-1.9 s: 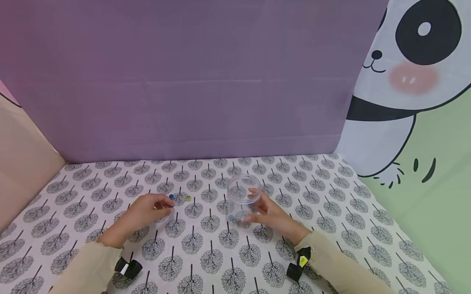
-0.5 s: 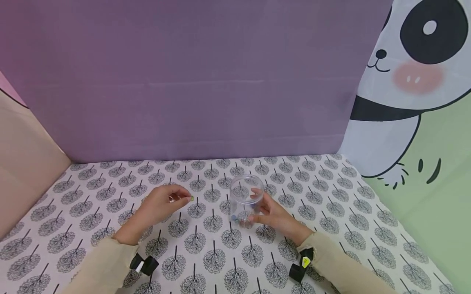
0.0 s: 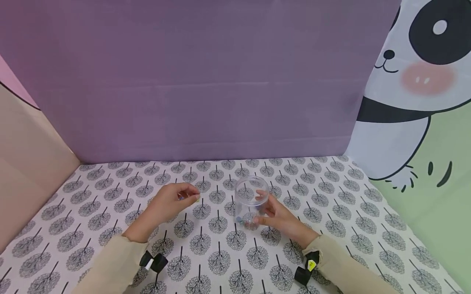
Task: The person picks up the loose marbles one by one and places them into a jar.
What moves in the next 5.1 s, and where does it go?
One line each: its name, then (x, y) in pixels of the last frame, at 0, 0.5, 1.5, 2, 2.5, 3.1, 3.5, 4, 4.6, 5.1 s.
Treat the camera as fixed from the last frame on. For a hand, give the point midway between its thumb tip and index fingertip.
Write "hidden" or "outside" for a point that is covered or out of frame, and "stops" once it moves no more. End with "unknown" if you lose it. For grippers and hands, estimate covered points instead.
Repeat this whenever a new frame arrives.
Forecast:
dark marble: hidden hidden hidden (237, 182) (246, 186) (247, 185) hidden hidden hidden hidden
left hand: (194, 196) (201, 192) (216, 184) (230, 183) (241, 183) (243, 186) (241, 185) (216, 183) (189, 189) (183, 191)

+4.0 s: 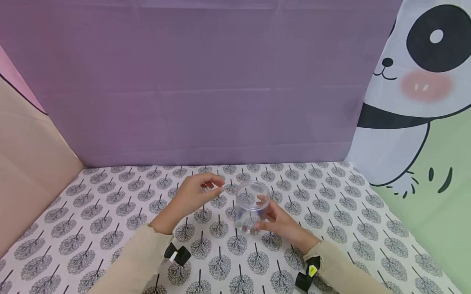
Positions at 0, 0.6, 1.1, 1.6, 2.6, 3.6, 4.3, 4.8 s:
left hand: (218, 187) (191, 193) (184, 195) (182, 193) (179, 202) (182, 194) (190, 187) (200, 182)

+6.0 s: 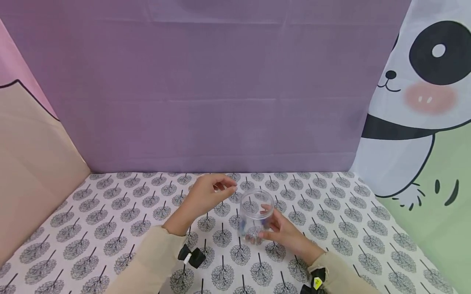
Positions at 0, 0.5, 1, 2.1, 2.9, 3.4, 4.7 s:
blue marble: hidden (246, 189) (249, 192) (254, 234) stops
left hand: (230, 188) (240, 189) (242, 192) (239, 193) (218, 192) (209, 195) (200, 202)

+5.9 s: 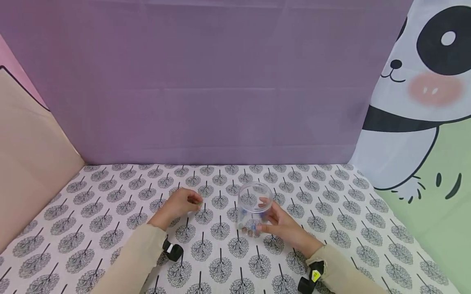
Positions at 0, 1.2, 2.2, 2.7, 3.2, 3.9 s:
yellow-green marble: (200, 206) (206, 193) (225, 190) (238, 187) (245, 188) (246, 189)
left hand: (196, 204) (202, 193) (220, 189) (232, 188) (238, 188) (240, 188)

